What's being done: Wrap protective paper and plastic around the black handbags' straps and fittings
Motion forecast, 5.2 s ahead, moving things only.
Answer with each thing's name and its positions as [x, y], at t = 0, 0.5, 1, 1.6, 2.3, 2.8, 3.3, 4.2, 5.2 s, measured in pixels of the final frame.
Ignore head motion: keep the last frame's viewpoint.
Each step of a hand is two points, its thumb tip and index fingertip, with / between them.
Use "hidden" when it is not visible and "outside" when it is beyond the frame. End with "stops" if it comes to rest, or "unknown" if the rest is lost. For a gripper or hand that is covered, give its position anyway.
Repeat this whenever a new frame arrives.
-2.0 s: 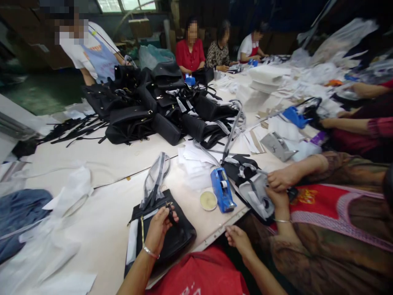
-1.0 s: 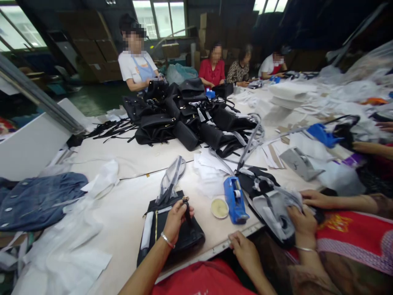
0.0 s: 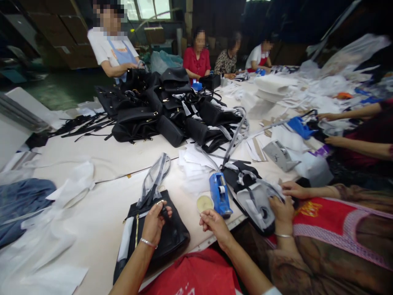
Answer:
black handbag with gold zipper: [151, 234] [156, 231] [156, 232] [156, 233] [156, 233] [153, 235] [149, 230] [148, 225] [145, 232]
small white wrapping paper: hidden hidden hidden hidden hidden hidden hidden [193, 170] [166, 208]
right hand: [203, 215]/[202, 218] [225, 225]/[221, 227] [235, 230]/[236, 236] [236, 230]/[232, 229] [234, 236]/[230, 231] [236, 204]/[234, 206] [198, 192]/[199, 189] [195, 183]/[193, 184] [173, 213]/[168, 206]

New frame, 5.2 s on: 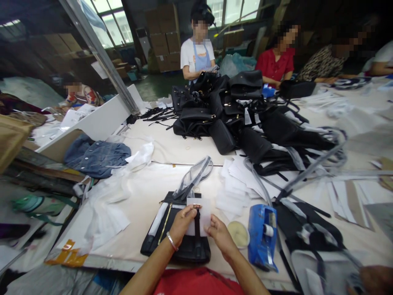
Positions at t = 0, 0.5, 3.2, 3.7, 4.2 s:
black handbag with gold zipper: [177, 229] [177, 227] hidden hidden [176, 238]
small white wrapping paper: [200, 216] [196, 215] hidden hidden [206, 230]
left hand: [198, 211]/[201, 207] [196, 211]/[195, 200] unknown
right hand: [205, 226]/[201, 215] [204, 213]/[204, 200] unknown

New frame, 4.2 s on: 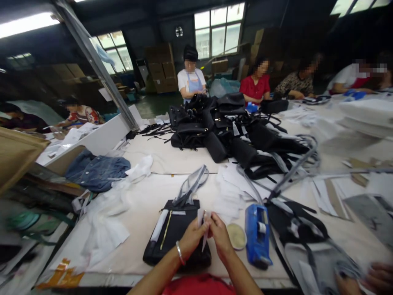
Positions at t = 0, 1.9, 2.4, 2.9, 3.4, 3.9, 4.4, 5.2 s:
black handbag with gold zipper: [177, 234] hidden hidden [169, 233] [175, 234] hidden hidden [180, 237]

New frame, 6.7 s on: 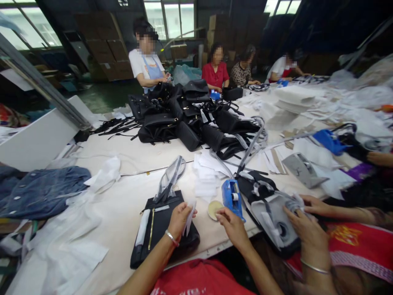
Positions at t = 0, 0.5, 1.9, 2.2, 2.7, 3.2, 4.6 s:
small white wrapping paper: [190, 217] [194, 207] [188, 212] [185, 212] [186, 212] [190, 211] [184, 211]
left hand: [194, 206]/[195, 210] [195, 207]/[197, 209] [188, 211]/[193, 215] [188, 211]/[193, 214] [191, 211]/[192, 215] [197, 213]/[195, 215] [191, 212]/[191, 217]
right hand: [220, 218]/[217, 219] [200, 205]/[197, 197] [193, 212]/[190, 206] [189, 212]/[188, 209] [192, 232]/[190, 212] [194, 210]/[194, 210] [190, 222]/[189, 212]

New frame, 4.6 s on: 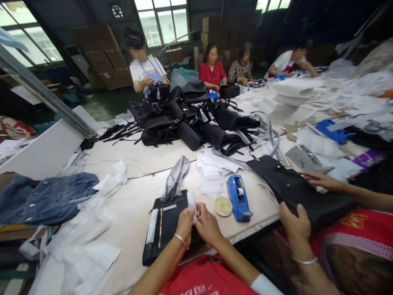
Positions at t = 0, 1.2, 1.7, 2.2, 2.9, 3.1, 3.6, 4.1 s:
small white wrapping paper: [192, 206] [199, 206] [201, 212] [201, 208] [201, 209] stops
right hand: [198, 217]/[196, 207] [204, 207]/[202, 206] [203, 207]/[203, 205] [250, 207]/[251, 211] [251, 217]/[250, 223] [253, 221]/[253, 226] [207, 209]/[202, 210] [206, 208]/[201, 203]

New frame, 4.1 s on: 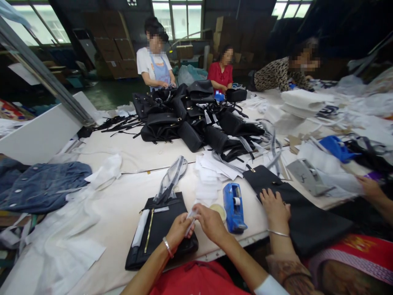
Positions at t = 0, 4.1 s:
black handbag with gold zipper: [160, 231] [218, 121]
small white wrapping paper: [192, 219] [229, 118]
right hand: [199, 216]/[194, 211] [237, 111]/[236, 114]

